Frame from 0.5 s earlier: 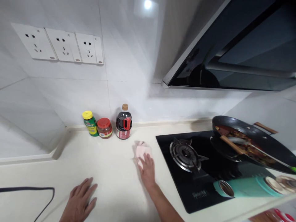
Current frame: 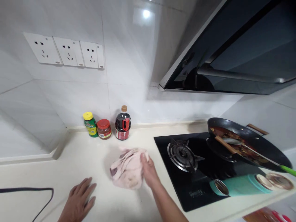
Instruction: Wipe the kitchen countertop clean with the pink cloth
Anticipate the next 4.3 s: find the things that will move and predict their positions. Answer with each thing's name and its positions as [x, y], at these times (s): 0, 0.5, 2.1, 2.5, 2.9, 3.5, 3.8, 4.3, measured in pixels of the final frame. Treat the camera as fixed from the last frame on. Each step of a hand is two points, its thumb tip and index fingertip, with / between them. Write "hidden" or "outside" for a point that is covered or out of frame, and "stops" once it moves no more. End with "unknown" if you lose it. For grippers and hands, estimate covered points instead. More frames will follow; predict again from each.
pink cloth: [129, 168] hidden [145, 136] [138, 140] [108, 169] [131, 156] [152, 144] [157, 169]

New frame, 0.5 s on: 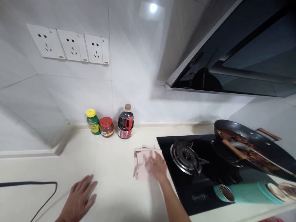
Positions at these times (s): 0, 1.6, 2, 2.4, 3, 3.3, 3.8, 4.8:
pink cloth: hidden [147, 136] [140, 139] [110, 167] [132, 155] [155, 144] [159, 170] [146, 152]

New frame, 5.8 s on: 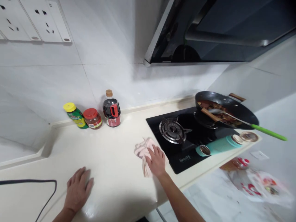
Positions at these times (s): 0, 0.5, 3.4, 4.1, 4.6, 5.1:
pink cloth: [148, 155] [164, 181] [79, 150] [58, 182] [100, 153] [119, 150]
left hand: [90, 179]/[88, 172] [84, 188]/[86, 177] unknown
right hand: [148, 157]/[148, 149] [160, 177]/[166, 169] [71, 153]/[71, 144] [36, 203]/[39, 182] [96, 156]/[96, 149] [109, 152]/[117, 144]

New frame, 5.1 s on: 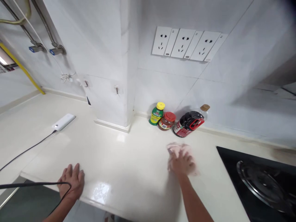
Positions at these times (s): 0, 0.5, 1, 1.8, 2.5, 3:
pink cloth: [181, 157] [102, 189] [175, 176] [168, 206] [101, 192] [117, 179]
left hand: [80, 171]/[77, 165] [80, 174]/[82, 165] [83, 173]/[84, 166] [83, 174]/[85, 166] [82, 175]/[84, 166] [83, 176]/[86, 168]
right hand: [173, 153]/[180, 150] [90, 205]/[91, 186] [167, 170]/[174, 167] [165, 213]/[172, 200] [88, 215]/[92, 194] [140, 174]/[141, 168]

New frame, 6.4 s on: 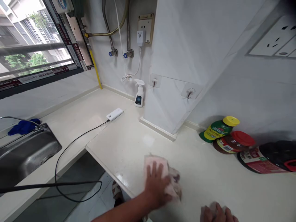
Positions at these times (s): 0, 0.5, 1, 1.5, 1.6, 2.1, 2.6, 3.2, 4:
pink cloth: [161, 177] [130, 155] [102, 153] [144, 202] [152, 210] [111, 167] [155, 204] [163, 204] outside
left hand: [171, 199]/[168, 177] [135, 163]/[131, 152] [109, 155]/[103, 149] outside/[149, 206] outside/[155, 218] [113, 182]/[115, 172] outside/[162, 220] [141, 196]/[146, 191] [143, 164]/[143, 157]

